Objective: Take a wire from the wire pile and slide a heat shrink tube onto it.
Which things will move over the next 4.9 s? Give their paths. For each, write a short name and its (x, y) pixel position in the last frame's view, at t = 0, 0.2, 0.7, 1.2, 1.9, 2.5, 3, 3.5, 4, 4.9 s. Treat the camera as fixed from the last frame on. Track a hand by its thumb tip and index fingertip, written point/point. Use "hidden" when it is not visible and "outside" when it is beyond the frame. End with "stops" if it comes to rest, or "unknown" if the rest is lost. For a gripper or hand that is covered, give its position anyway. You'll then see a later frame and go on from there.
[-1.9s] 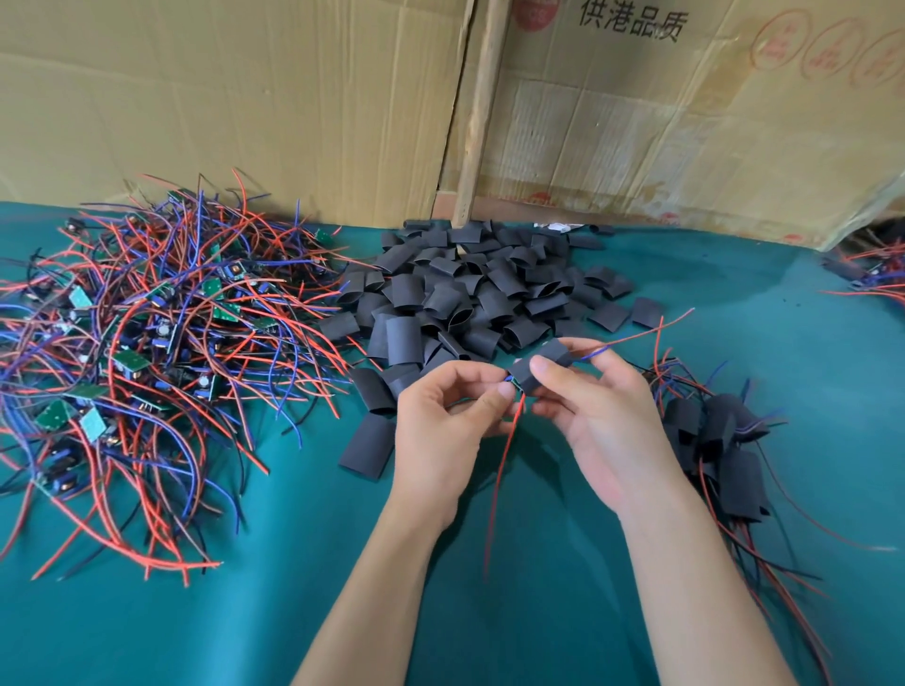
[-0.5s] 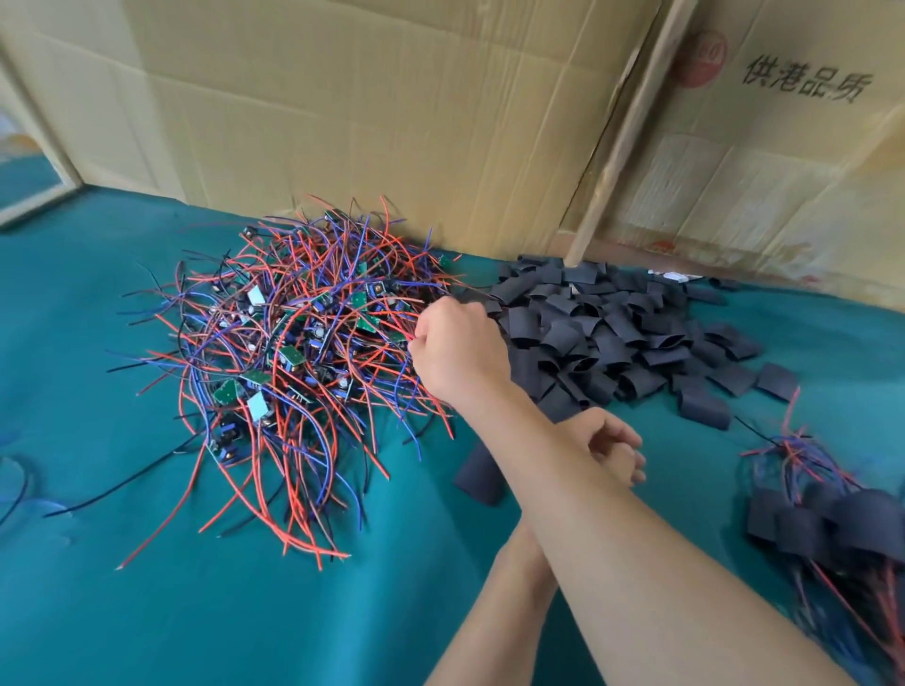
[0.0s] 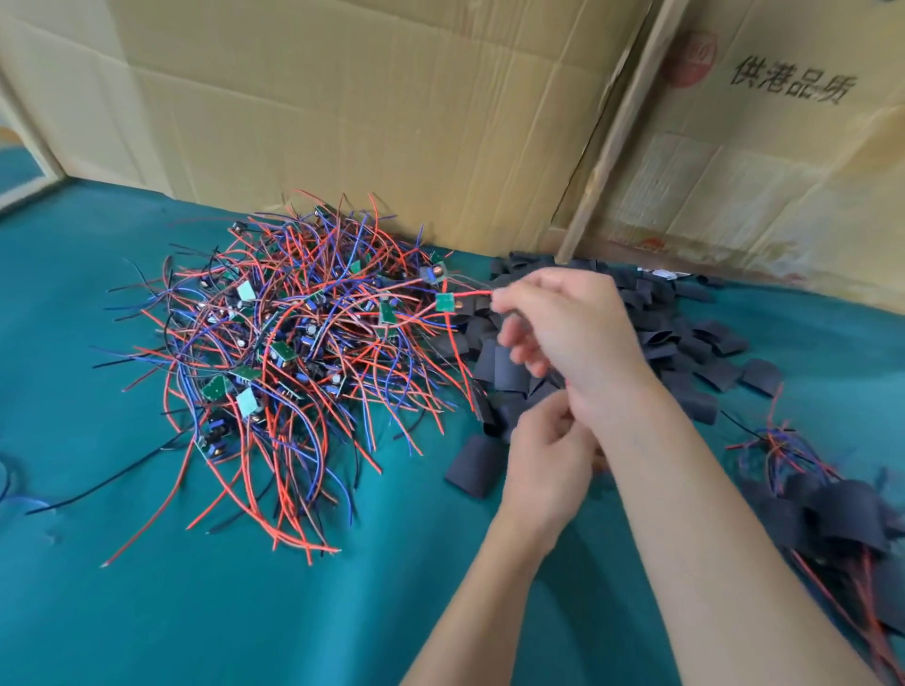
green circuit board with red and black wires: (445, 301) (544, 342) (575, 393) (689, 426) (612, 417) (609, 433) (601, 434) (589, 454) (601, 458) (608, 455)
black heat shrink tube: hidden hidden hidden hidden hidden (657, 394) (640, 441) (789, 386) (740, 396) (684, 415)
circuit board with brown, red and black wires: (431, 274) (544, 307) (577, 383) (569, 438) (580, 448) (593, 457) (593, 462) (599, 486) (609, 494) (598, 487)
right hand: (496, 301)/(495, 315) (605, 353)/(604, 372) (608, 444)/(603, 461) (692, 413)/(675, 404) (629, 420)/(616, 415) (649, 380)/(644, 371) (632, 442)/(648, 457) (784, 375)/(835, 382) (735, 382)/(781, 397) (675, 412)/(710, 395)

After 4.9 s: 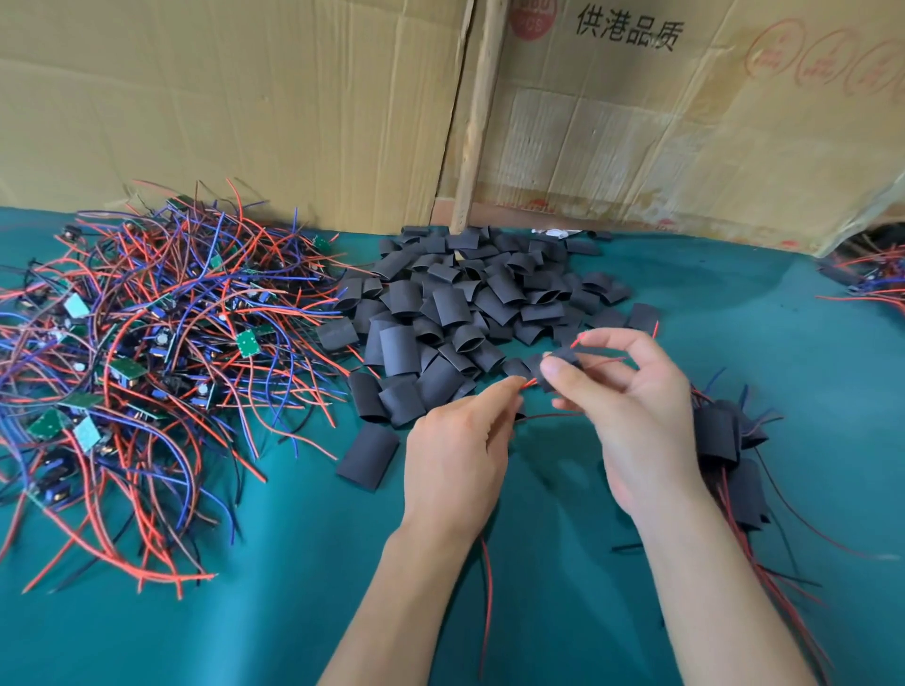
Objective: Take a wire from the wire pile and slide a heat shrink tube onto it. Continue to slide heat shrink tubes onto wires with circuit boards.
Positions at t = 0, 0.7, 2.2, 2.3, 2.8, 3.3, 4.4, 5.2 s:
green circuit board with red and black wires: (495, 417) (549, 388) (520, 392) (520, 398) (525, 392) (520, 375) hidden hidden
black heat shrink tube: (557, 366) (623, 352) (548, 371) (546, 376) (540, 379) (529, 368) hidden hidden
circuit board with brown, red and black wires: (488, 450) (502, 427) (479, 433) (479, 435) (465, 429) (454, 418) (468, 426) (476, 424)
black heat shrink tube: hidden hidden hidden hidden hidden hidden (508, 406) (588, 354)
left hand: (511, 398)/(525, 386) (535, 417)/(533, 410) (518, 405)/(518, 388) (522, 410)/(521, 395) (521, 400)/(519, 387) (516, 392)/(505, 385) (477, 409)/(478, 409) (494, 403)/(509, 393)
right hand: (548, 364)/(578, 343) (609, 342)/(632, 338) (539, 377)/(538, 365) (538, 380)/(537, 363) (533, 382)/(530, 349) (526, 371)/(513, 342) (629, 394)/(624, 391) (588, 354)/(594, 341)

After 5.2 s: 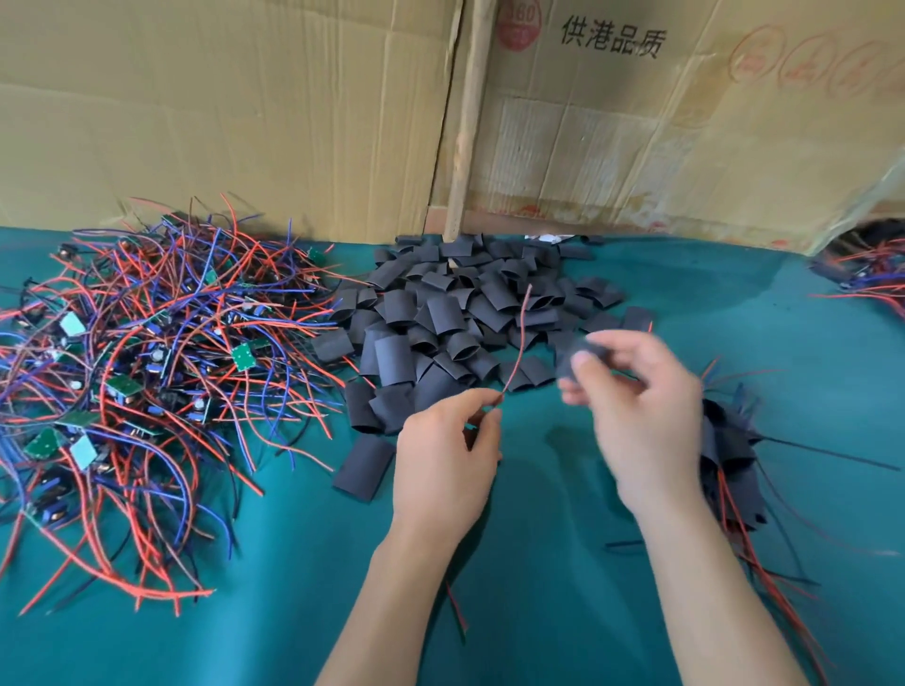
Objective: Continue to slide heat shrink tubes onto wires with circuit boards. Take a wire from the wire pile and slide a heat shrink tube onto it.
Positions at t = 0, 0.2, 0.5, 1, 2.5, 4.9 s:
circuit board with brown, red and black wires: (472, 431) (484, 435) (486, 439) (512, 416) (517, 407) hidden
black heat shrink tube: (581, 359) (658, 323) (614, 333) (533, 385) (531, 397) hidden
left hand: (490, 410)/(504, 400) (505, 414)/(515, 409) (502, 418)/(512, 419) (502, 436)/(512, 395) (507, 405)/(499, 407) (479, 394)/(490, 387)
right hand: (581, 360)/(586, 346) (671, 319)/(687, 320) (619, 332)/(645, 328) (532, 384)/(537, 365) (530, 390)/(527, 385) (492, 379)/(470, 365)

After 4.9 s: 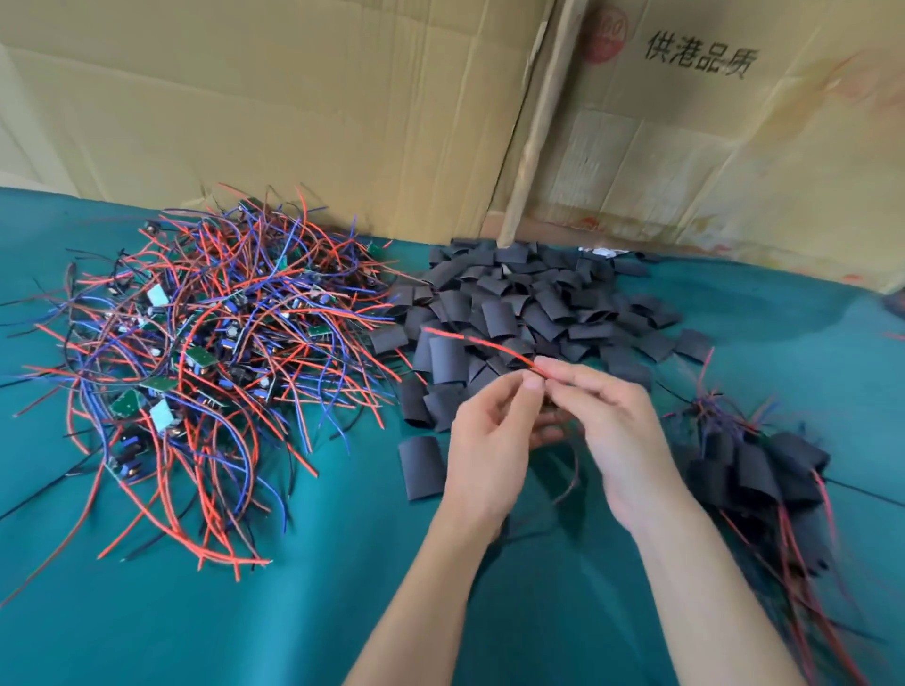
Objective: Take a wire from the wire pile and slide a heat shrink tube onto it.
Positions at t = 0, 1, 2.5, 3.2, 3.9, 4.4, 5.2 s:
circuit board with red and brown wires: (549, 396) (530, 419) (534, 423) (527, 423) (531, 423) (536, 421) (561, 412)
black heat shrink tube: hidden (585, 396) (589, 374) (628, 365) (568, 405) (555, 416) (587, 400)
left hand: (533, 402)/(546, 396) (541, 412)/(557, 395) (547, 385)/(571, 421) (557, 397)/(575, 400) (537, 423)/(562, 394) (542, 442)/(551, 373) (564, 424)/(549, 406)
right hand: (547, 388)/(530, 372) (603, 400)/(595, 388) (591, 381)/(612, 342) (630, 366)/(641, 365) (567, 411)/(583, 376) (545, 425)/(551, 402) (584, 395)/(594, 385)

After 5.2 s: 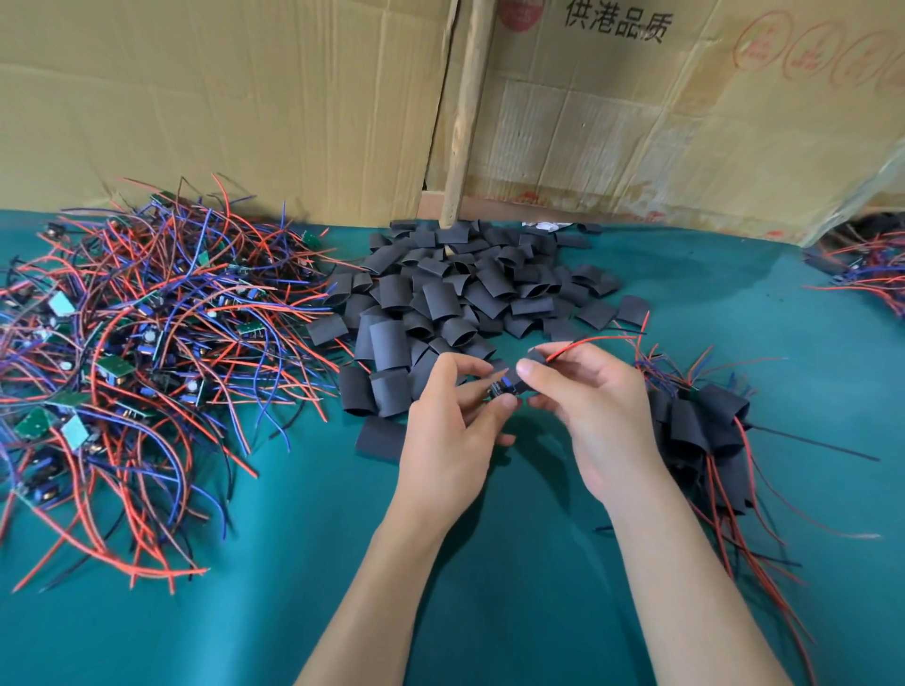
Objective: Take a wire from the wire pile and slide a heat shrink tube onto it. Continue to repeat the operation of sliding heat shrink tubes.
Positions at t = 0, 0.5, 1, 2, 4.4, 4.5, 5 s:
circuit board with red and brown wires: (502, 386) (492, 370) (500, 373) (519, 391) hidden hidden hidden
green circuit board with blue, orange and black wires: hidden hidden hidden hidden (328, 297) (387, 326) (453, 403)
left hand: (506, 398)/(489, 382) (487, 371)/(474, 375) (490, 384)/(485, 382) (509, 402)/(515, 399) (470, 393)/(485, 394) (454, 384)/(477, 368) (448, 377)/(479, 381)
right hand: (522, 368)/(532, 356) (523, 367)/(524, 357) (525, 365)/(528, 351) (538, 373)/(531, 345) (402, 261)/(398, 282) (475, 323)/(467, 336) (525, 371)/(520, 371)

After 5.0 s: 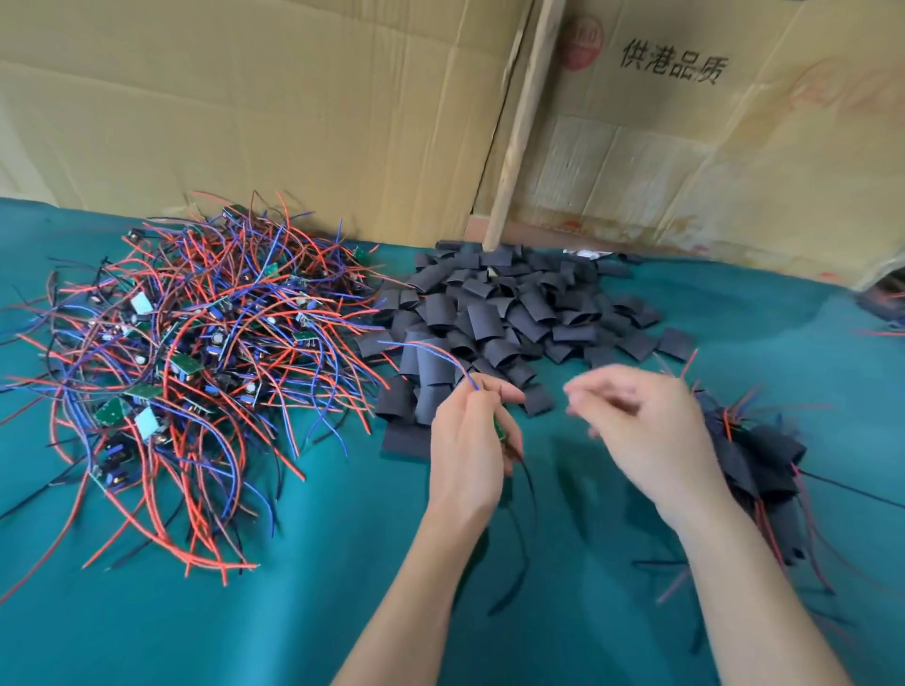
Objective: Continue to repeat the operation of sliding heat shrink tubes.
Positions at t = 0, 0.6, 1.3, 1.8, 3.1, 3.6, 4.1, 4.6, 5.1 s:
green circuit board with blue, orange and black wires: (496, 423) (511, 421) (527, 428) (522, 432) (504, 415) (512, 423) (518, 432) stops
black heat shrink tube: (537, 400) (563, 383) (565, 409) (635, 358) (601, 373) (603, 370) (555, 420) (606, 382) (596, 387)
left hand: (493, 397)/(523, 404) (514, 400)/(537, 390) (527, 404)/(554, 401) (534, 411)/(559, 385) (513, 383)/(542, 400) (535, 392)/(553, 417) (515, 429)/(551, 404) (548, 439)/(556, 408) (526, 416)/(558, 418)
right hand: (568, 397)/(563, 396) (565, 390)/(562, 362) (556, 418)/(560, 391) (623, 354)/(641, 341) (598, 377)/(609, 360) (601, 371)/(608, 363) (548, 430)/(556, 409) (612, 383)/(618, 367) (597, 383)/(627, 355)

